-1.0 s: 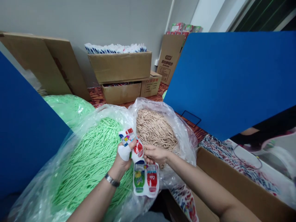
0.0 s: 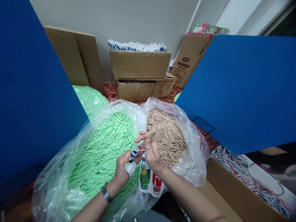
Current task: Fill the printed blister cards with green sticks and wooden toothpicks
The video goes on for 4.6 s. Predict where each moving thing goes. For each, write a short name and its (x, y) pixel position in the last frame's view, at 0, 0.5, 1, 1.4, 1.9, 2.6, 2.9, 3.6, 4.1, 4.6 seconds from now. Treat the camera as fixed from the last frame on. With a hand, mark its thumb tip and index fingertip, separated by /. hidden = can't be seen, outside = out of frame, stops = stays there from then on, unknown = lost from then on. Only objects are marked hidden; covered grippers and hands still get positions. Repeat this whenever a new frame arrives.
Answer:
printed cola and lime pouch: (136, 155) (139, 155) (115, 166) (117, 172) (116, 170) (118, 169) (123, 172) (121, 171) (112, 156) (108, 154)
small bunch of green sticks: hidden hidden hidden hidden hidden hidden hidden hidden (126, 126) (117, 138)
left hand: (142, 161)/(139, 159) (134, 159)/(131, 159) unknown
right hand: (148, 140)/(142, 140) (137, 147)/(135, 146) (118, 160)/(118, 162) (103, 155)/(105, 149) (104, 150)/(104, 150) (105, 137)/(106, 140) (115, 146)/(117, 144) (116, 143)/(115, 144) (123, 128)/(121, 130) (110, 143)/(105, 147)

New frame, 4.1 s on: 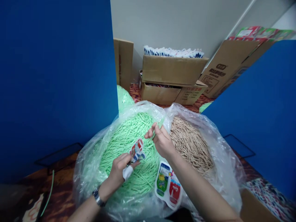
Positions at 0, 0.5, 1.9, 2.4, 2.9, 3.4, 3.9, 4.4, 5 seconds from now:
printed cola and lime pouch: (136, 152) (133, 148) (136, 148) (137, 119) (133, 117) stops
printed cola and lime pouch: (169, 186) (169, 186) (169, 186) (169, 186) (170, 179) (167, 170) (164, 173) (159, 167) (156, 166)
small bunch of green sticks: (158, 126) (152, 135) hidden hidden hidden hidden hidden hidden hidden
left hand: (137, 162)/(132, 167) (135, 155)/(134, 159) (134, 151)/(133, 146) (137, 121)/(135, 119) (132, 119)/(125, 111) (165, 178)/(159, 151) (169, 173)/(169, 170) (167, 175)/(165, 170) (164, 175)/(163, 171)
right hand: (155, 127)/(151, 128) (145, 138)/(140, 141) (144, 141)/(144, 135) (171, 175)/(170, 166) (172, 166)/(170, 165) (172, 158)/(171, 161) (160, 164)/(163, 161) (179, 139)/(175, 138) (174, 135)/(175, 133)

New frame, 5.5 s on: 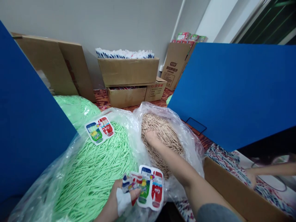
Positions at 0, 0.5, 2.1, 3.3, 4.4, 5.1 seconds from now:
printed cola and lime pouch: (132, 183) (128, 168) (129, 174) (122, 173) (119, 173) (119, 192)
left hand: (141, 190)/(141, 182) (138, 169)/(135, 157) (138, 176)/(137, 175) (129, 173)/(125, 179) (126, 173)/(122, 175) (123, 194)/(122, 202)
right hand: (147, 134)/(148, 133) (156, 140)/(158, 146) unknown

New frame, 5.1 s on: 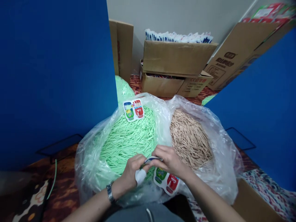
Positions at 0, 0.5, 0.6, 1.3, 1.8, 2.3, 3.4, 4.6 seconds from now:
printed cola and lime pouch: (151, 160) (161, 188) (159, 184) (160, 188) (158, 188) (155, 185) (155, 174) (143, 146)
small bunch of green sticks: hidden hidden hidden hidden hidden hidden (158, 114) (166, 132)
left hand: (149, 164)/(147, 169) (155, 197)/(145, 195) (154, 200)/(144, 197) (155, 204)/(141, 199) (156, 208)/(141, 201) (152, 205)/(139, 199) (150, 180)/(143, 180) (141, 153)/(140, 154)
right hand: (150, 162)/(153, 159) (139, 143)/(136, 139) (130, 152)/(130, 143) (147, 153)/(148, 156) (130, 153)/(129, 145) (128, 147)/(128, 148) (155, 116)/(152, 118) (157, 136)/(150, 135)

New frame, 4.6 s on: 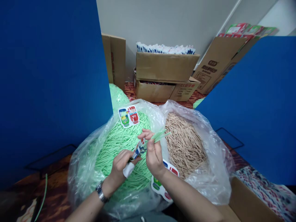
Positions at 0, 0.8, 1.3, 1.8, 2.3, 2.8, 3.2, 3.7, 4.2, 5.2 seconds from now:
printed cola and lime pouch: (139, 151) (137, 150) (132, 134) (131, 126) (131, 120) stops
printed cola and lime pouch: (164, 181) (164, 181) (164, 181) (164, 181) (166, 176) (168, 173) (159, 170) (155, 160) (155, 163) (177, 133)
left hand: (137, 159)/(136, 159) (131, 155)/(131, 159) (134, 137)/(133, 134) unknown
right hand: (151, 140)/(145, 140) (148, 139)/(146, 126) (151, 140)/(150, 132) (169, 172)/(171, 166) (170, 162)/(173, 167) (166, 164)/(168, 169) (163, 157)/(165, 160) (173, 137)/(170, 138) (171, 138)/(172, 137) (188, 149)/(184, 153)

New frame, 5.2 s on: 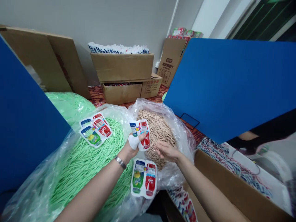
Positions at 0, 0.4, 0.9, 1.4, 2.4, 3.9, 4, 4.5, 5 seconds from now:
printed cola and lime pouch: (140, 134) (146, 136) (140, 139) (130, 155) (115, 169) (78, 156) (78, 157) (76, 154) (74, 156)
small bunch of tan sticks: (155, 144) (153, 151) (152, 142) (149, 129) hidden hidden hidden hidden hidden
left hand: (147, 134)/(147, 128) (153, 136)/(152, 135) (147, 141)/(147, 142) (134, 159)/(130, 165) (120, 169)/(120, 163) (85, 162)/(75, 171) (85, 161)/(76, 171) (83, 160)/(73, 171) (82, 161)/(80, 164)
right hand: (156, 144)/(155, 148) (151, 149)/(150, 150) (153, 141)/(151, 143) (148, 128)/(144, 128) (114, 162)/(123, 159) (111, 158)/(106, 157) (109, 158)/(105, 157) (107, 153)/(104, 152) (111, 146)/(114, 148)

